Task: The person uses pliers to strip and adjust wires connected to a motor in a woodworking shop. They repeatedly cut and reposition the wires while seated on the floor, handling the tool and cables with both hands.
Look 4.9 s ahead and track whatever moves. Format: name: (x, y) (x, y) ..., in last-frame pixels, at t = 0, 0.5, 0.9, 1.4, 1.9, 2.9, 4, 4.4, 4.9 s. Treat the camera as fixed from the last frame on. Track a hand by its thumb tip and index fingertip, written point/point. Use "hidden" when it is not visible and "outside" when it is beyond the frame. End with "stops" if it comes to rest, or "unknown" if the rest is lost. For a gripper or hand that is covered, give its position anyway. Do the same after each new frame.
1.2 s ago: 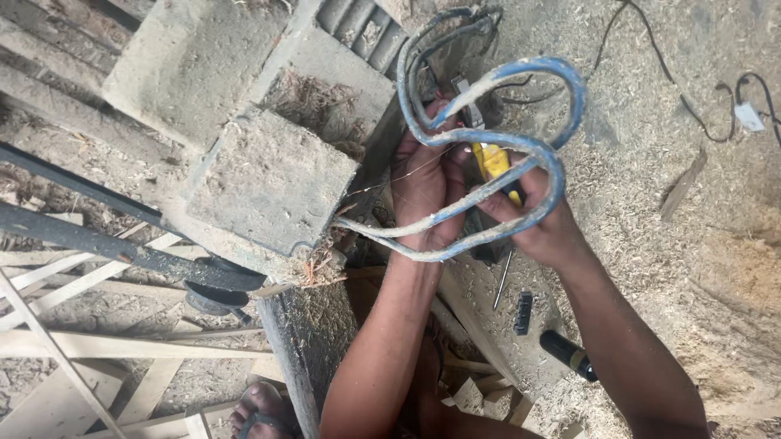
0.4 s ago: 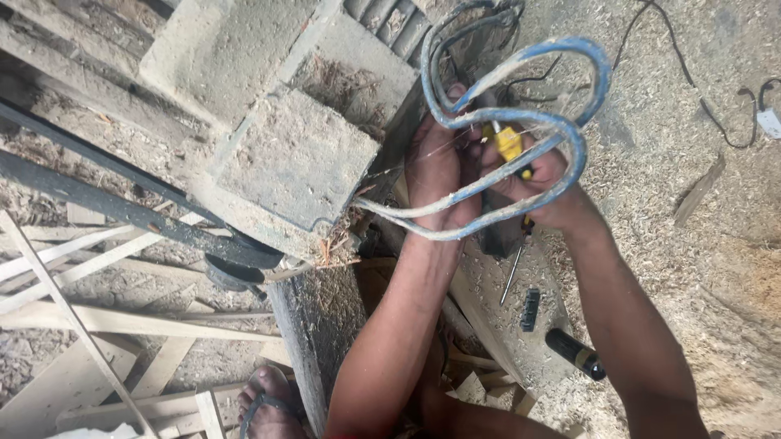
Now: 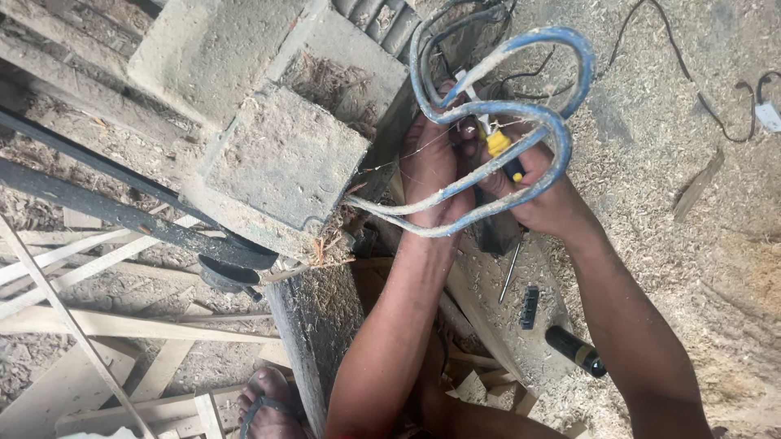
yellow and black pliers: (498, 143) (495, 106) (492, 137) (473, 154) (564, 252) (510, 185) (541, 167) (551, 166) (561, 163)
left hand: (446, 97)/(456, 93) (435, 104)/(450, 97) (441, 107)/(452, 98) (444, 100)/(456, 92) (445, 84)/(453, 90) (440, 109)/(455, 110) (454, 120)/(464, 111) (453, 118)/(465, 108) (458, 116)/(472, 109)
right hand: (474, 170)/(475, 132) (488, 128)/(493, 105) (484, 154)/(487, 108) (443, 111)/(459, 60) (587, 198)/(616, 196) (492, 188)/(494, 141) (528, 204)/(523, 198) (540, 208)/(544, 195) (553, 195)/(564, 186)

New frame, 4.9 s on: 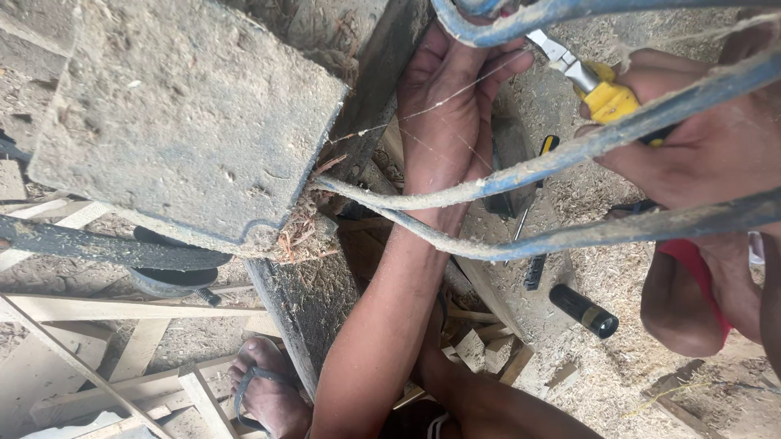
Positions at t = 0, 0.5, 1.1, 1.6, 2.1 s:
yellow and black pliers: (607, 98) (618, 92) (576, 108) (588, 273) (554, 128)
left hand: (473, 32)/(492, 21) (480, 30)/(495, 29) (481, 22)/(491, 22) (482, 5)/outside (467, 18)/outside
right hand: (590, 141)/(606, 130) (602, 137)/(597, 107) (536, 144)/(553, 143) (557, 291)/(557, 262) (515, 154)/(539, 124)

